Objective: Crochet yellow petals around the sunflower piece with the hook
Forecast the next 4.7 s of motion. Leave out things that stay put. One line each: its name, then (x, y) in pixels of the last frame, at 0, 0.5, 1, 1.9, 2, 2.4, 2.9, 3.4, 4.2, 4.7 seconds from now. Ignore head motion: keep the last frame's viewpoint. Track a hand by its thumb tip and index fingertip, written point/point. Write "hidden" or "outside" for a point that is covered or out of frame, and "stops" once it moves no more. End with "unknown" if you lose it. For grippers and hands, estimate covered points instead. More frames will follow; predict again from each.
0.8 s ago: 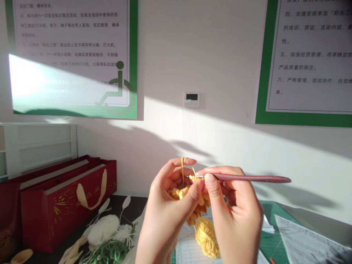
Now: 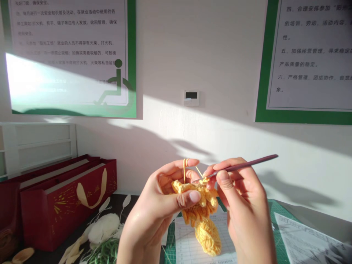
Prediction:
maroon crochet hook: (235, 167) (240, 166) (268, 194) (225, 203) (227, 203) (241, 203) (250, 204) (245, 208) (242, 212) (240, 213)
crocheted sunflower piece: (196, 199) (195, 198) (196, 199) (196, 197) (196, 196) (192, 194) (202, 187) (203, 180) stops
left hand: (206, 193)/(198, 164) (203, 188)/(196, 165) (205, 190)/(195, 166) (226, 203)/(196, 166) (224, 198)/(193, 165) (207, 192)/(199, 168) (220, 201)/(212, 163) (194, 185)/(199, 167) (189, 184)/(198, 168) (191, 180)/(197, 168)
right hand: (219, 170)/(216, 172) (225, 169)/(223, 171) (227, 185)/(229, 189) (229, 209)/(227, 214) unknown

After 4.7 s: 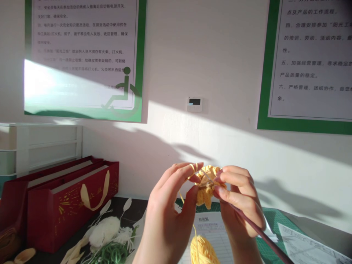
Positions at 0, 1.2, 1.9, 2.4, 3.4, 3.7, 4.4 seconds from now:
left hand: (197, 185)/(204, 174) (193, 188)/(203, 170) (192, 188)/(201, 168) (189, 184)/(202, 167) (195, 185)/(200, 169) (194, 185)/(199, 171) (189, 184)/(198, 173)

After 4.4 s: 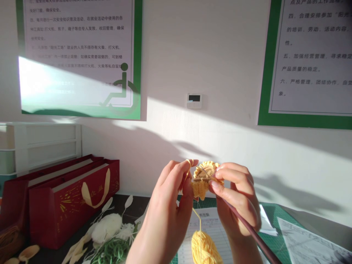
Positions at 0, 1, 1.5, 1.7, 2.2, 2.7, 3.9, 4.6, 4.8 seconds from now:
maroon crochet hook: (238, 215) (241, 214) (239, 213) (237, 215) (242, 211) (250, 204) (254, 213) (241, 211) (236, 209)
left hand: (188, 181)/(197, 169) (194, 179)/(199, 165) (193, 179)/(196, 169) (192, 181)/(196, 168) (195, 178)/(198, 165) (199, 185)/(203, 167) (190, 184)/(209, 166) (207, 194)/(208, 165) (207, 188)/(202, 160)
right hand: (215, 183)/(211, 187) (217, 184)/(211, 186) (216, 183)/(211, 185) (215, 184)/(209, 186) (216, 181)/(211, 184) (219, 180)/(220, 185) (221, 185)/(219, 191) (222, 182)/(220, 185) (215, 184)/(213, 183)

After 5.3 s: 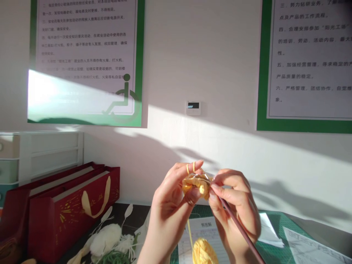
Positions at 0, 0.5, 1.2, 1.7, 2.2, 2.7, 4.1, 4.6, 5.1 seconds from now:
maroon crochet hook: (231, 214) (235, 204) (239, 200) (248, 210) (256, 216) (240, 205) (196, 202) (195, 203) (199, 209)
crocheted sunflower piece: (197, 185) (192, 187) (195, 187) (205, 196) (202, 197) (192, 190) (184, 209) (196, 214) (201, 218)
small green thread snips: hidden hidden hidden hidden hidden hidden (239, 216) (241, 212) (244, 209)
left hand: (203, 190)/(200, 165) (200, 186)/(193, 162) (199, 190)/(196, 164) (207, 192)/(197, 211) (229, 242)/(243, 227) (195, 187)/(191, 166) (184, 201)/(181, 194) (196, 211)/(195, 202) (202, 219)/(202, 209)
right hand: (213, 192)/(211, 193) (209, 185)/(209, 187) (211, 185)/(210, 185) (212, 190)/(211, 190) (216, 194)/(215, 196) (207, 186)/(207, 188) (239, 218)/(239, 216) (232, 214)/(235, 210) (230, 208)/(233, 204)

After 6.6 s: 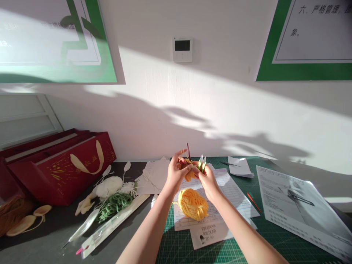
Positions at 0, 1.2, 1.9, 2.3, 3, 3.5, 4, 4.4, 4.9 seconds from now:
maroon crochet hook: (189, 153) (182, 154) (179, 153) (180, 153) (181, 153) (183, 153) (184, 154) (183, 155) (180, 153)
small green thread snips: (202, 164) (202, 169) (203, 171) (205, 174) (201, 176) (206, 171) (206, 171) (206, 171) (204, 174)
left hand: (189, 160)/(186, 152) (184, 157)/(184, 151) stops
right hand: (194, 164)/(192, 162) (193, 168)/(193, 166) (194, 168)/(194, 167) (192, 169)/(192, 168) (192, 169)/(192, 168) (192, 170)/(190, 170) (192, 169)/(191, 171) (192, 167)/(191, 169) (192, 170)/(193, 171)

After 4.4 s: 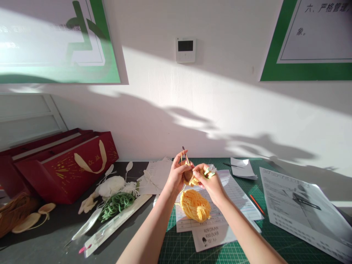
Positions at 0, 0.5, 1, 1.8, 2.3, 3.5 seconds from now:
right hand: (194, 168)/(193, 170) (194, 171)/(195, 172) (195, 169)/(194, 170) (193, 178)/(191, 179) (191, 175)/(192, 177) (193, 171)/(192, 172)

